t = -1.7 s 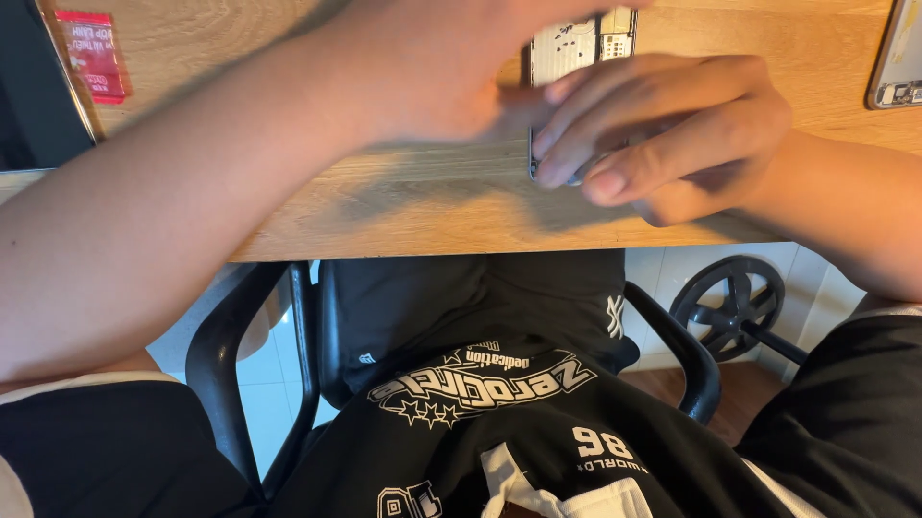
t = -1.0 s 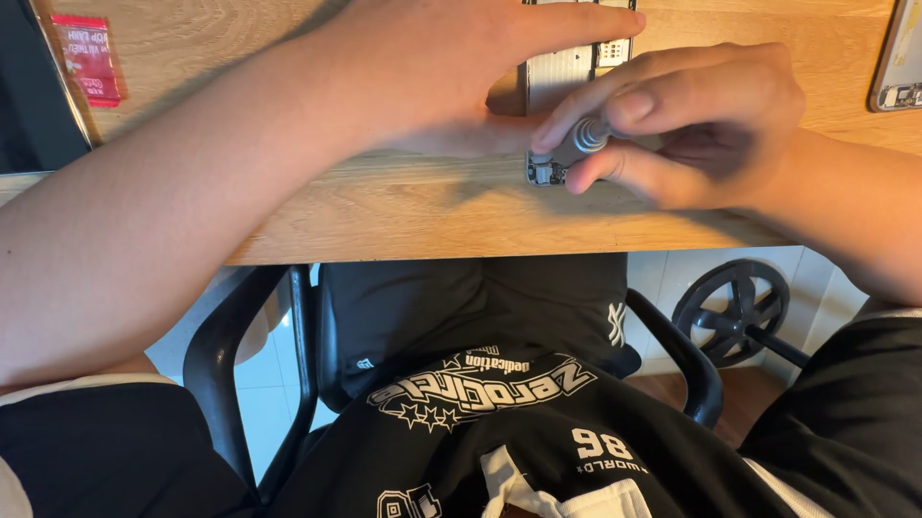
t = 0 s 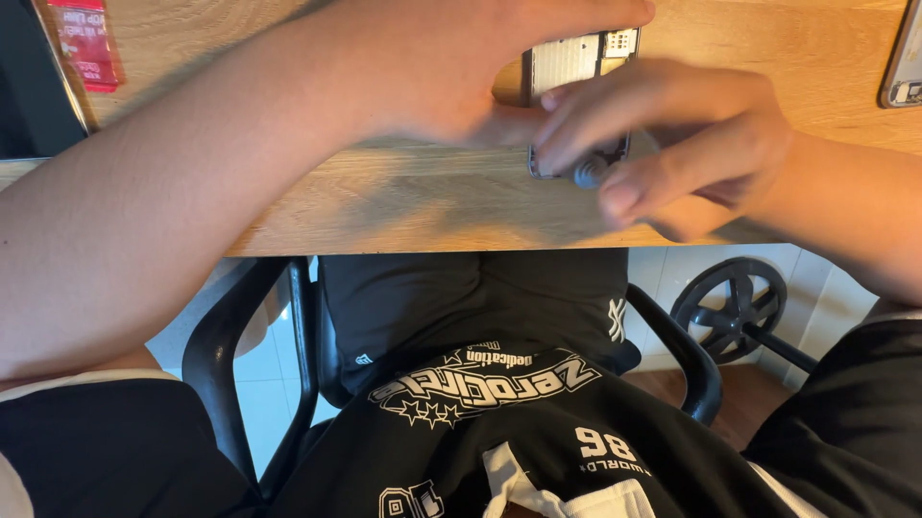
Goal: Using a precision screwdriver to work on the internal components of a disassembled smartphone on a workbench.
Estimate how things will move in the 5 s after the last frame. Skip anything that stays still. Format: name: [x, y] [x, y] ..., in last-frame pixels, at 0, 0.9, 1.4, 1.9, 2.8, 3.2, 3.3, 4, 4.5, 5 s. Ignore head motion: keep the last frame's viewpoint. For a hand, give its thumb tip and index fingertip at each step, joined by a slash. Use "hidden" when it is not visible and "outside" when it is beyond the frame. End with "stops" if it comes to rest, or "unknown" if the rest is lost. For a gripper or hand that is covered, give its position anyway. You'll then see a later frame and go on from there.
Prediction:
gray precision screwdriver: [589, 170] [584, 149] outside outside [588, 161] [587, 168] [597, 182] [595, 169] [593, 161] [589, 145]
left hand: [550, 140]/[621, 27] [538, 120]/[644, 13] [574, 105]/[575, 66] [572, 53]/[595, 44] [577, 123]/[629, 32] [581, 125]/[631, 34] [574, 120]/[634, 30] [557, 120]/[643, 35] [555, 120]/[637, 34] [568, 130]/[629, 26]
right hand: [601, 231]/[620, 197] [590, 190]/[606, 154] outside outside [607, 189]/[603, 165] [588, 209]/[602, 176] [618, 215]/[613, 160] [614, 226]/[621, 188] [630, 160]/[617, 161] [600, 180]/[614, 132]

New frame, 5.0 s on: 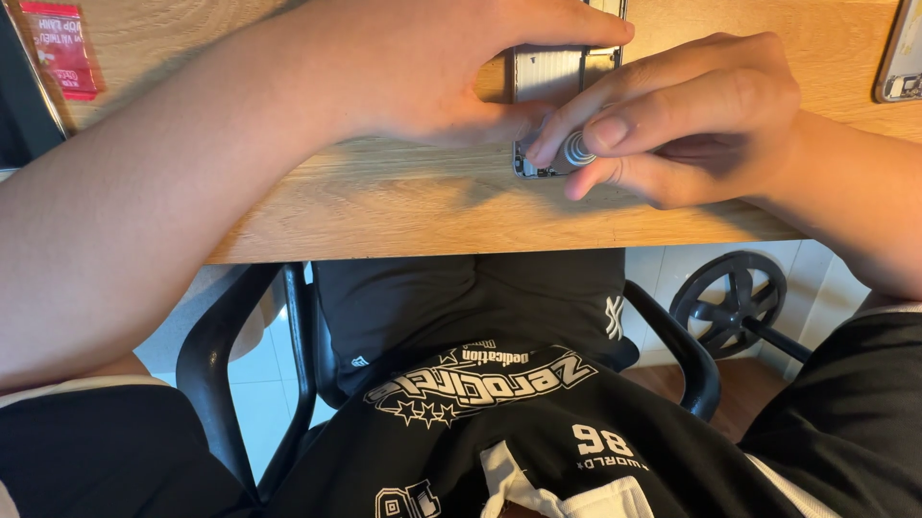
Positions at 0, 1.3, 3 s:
gray precision screwdriver: [578, 148] [610, 141] [613, 167]
right hand: [589, 182]/[602, 135] [620, 175]/[644, 131] [634, 191]/[643, 179]

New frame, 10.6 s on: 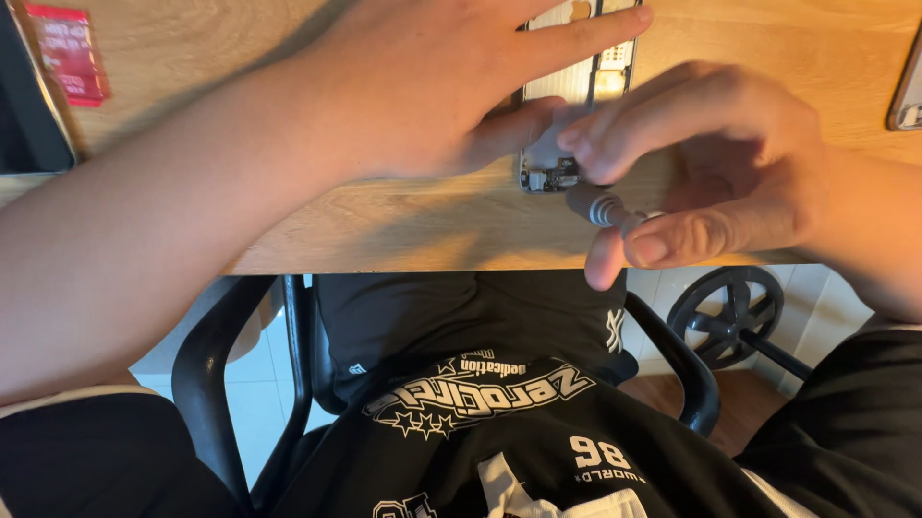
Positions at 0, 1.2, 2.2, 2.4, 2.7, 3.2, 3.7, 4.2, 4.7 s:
gray precision screwdriver: [601, 209] outside outside outside [694, 4] [690, 10] [635, 165] [627, 165] [606, 179]
left hand: [573, 118]/[640, 14] [505, 23]/outside [580, 76]/[586, 68] [578, 80]/[588, 67] [584, 83]/[592, 65] [585, 93]/[601, 70] [565, 145]/[607, 29] [562, 141]/[601, 42] [557, 147]/[601, 31]
right hand: [641, 255]/[621, 163] [611, 27]/outside [646, 51]/outside [640, 53]/outside [641, 53]/outside [639, 66]/outside [712, 160]/[613, 154] [633, 213]/[652, 160] [596, 228]/[637, 178]

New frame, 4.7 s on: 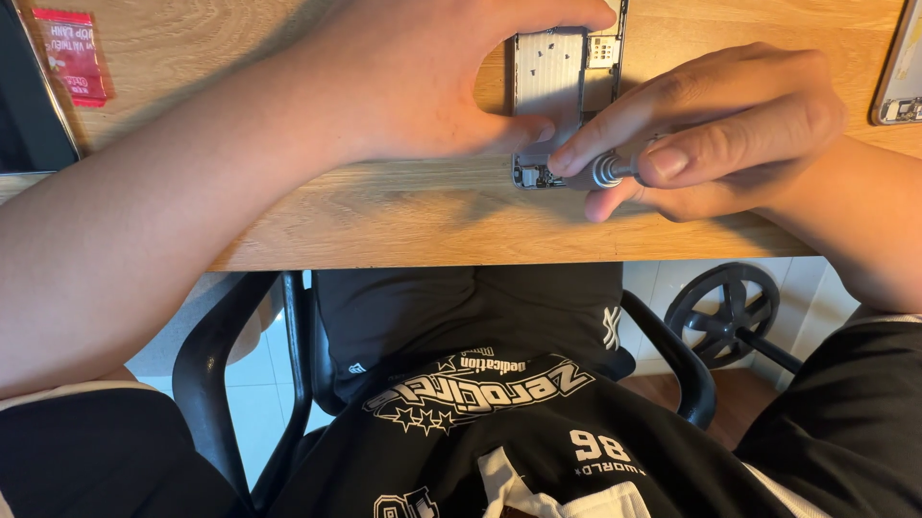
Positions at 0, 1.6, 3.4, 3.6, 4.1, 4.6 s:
gray precision screwdriver: [604, 170] [615, 228] outside outside outside outside
left hand: [556, 141]/[598, 26] [548, 119]/[600, 13] [569, 67]/[584, 12] [570, 56]/[574, 25] [571, 63]/[581, 46] [578, 60]/[575, 41]
right hand: [595, 218]/[634, 167] [635, 271]/[621, 255] outside [631, 27]/outside [641, 40]/outside [633, 46]/outside

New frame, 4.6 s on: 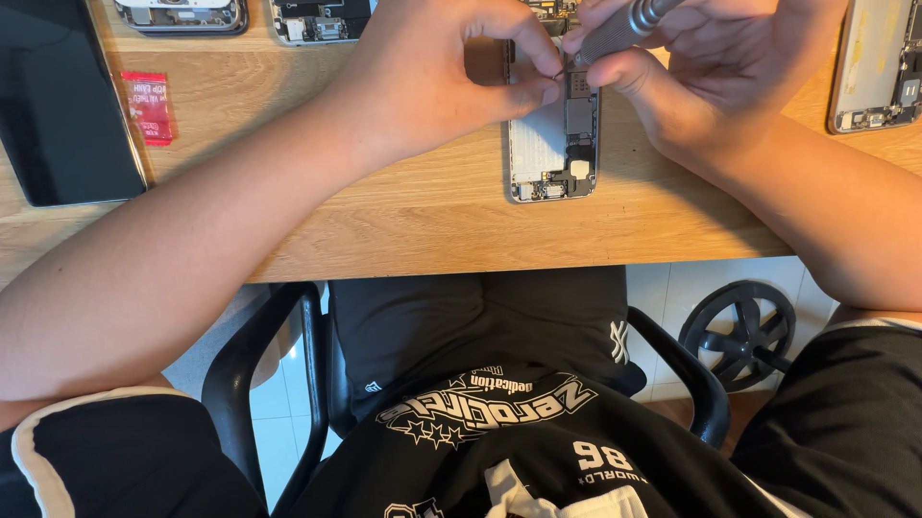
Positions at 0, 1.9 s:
gray precision screwdriver: [631, 23] [564, 167]
left hand: [556, 91]/[552, 75] [536, 119]/[567, 44]
right hand: [601, 77]/outside [565, 211]/[585, 162]

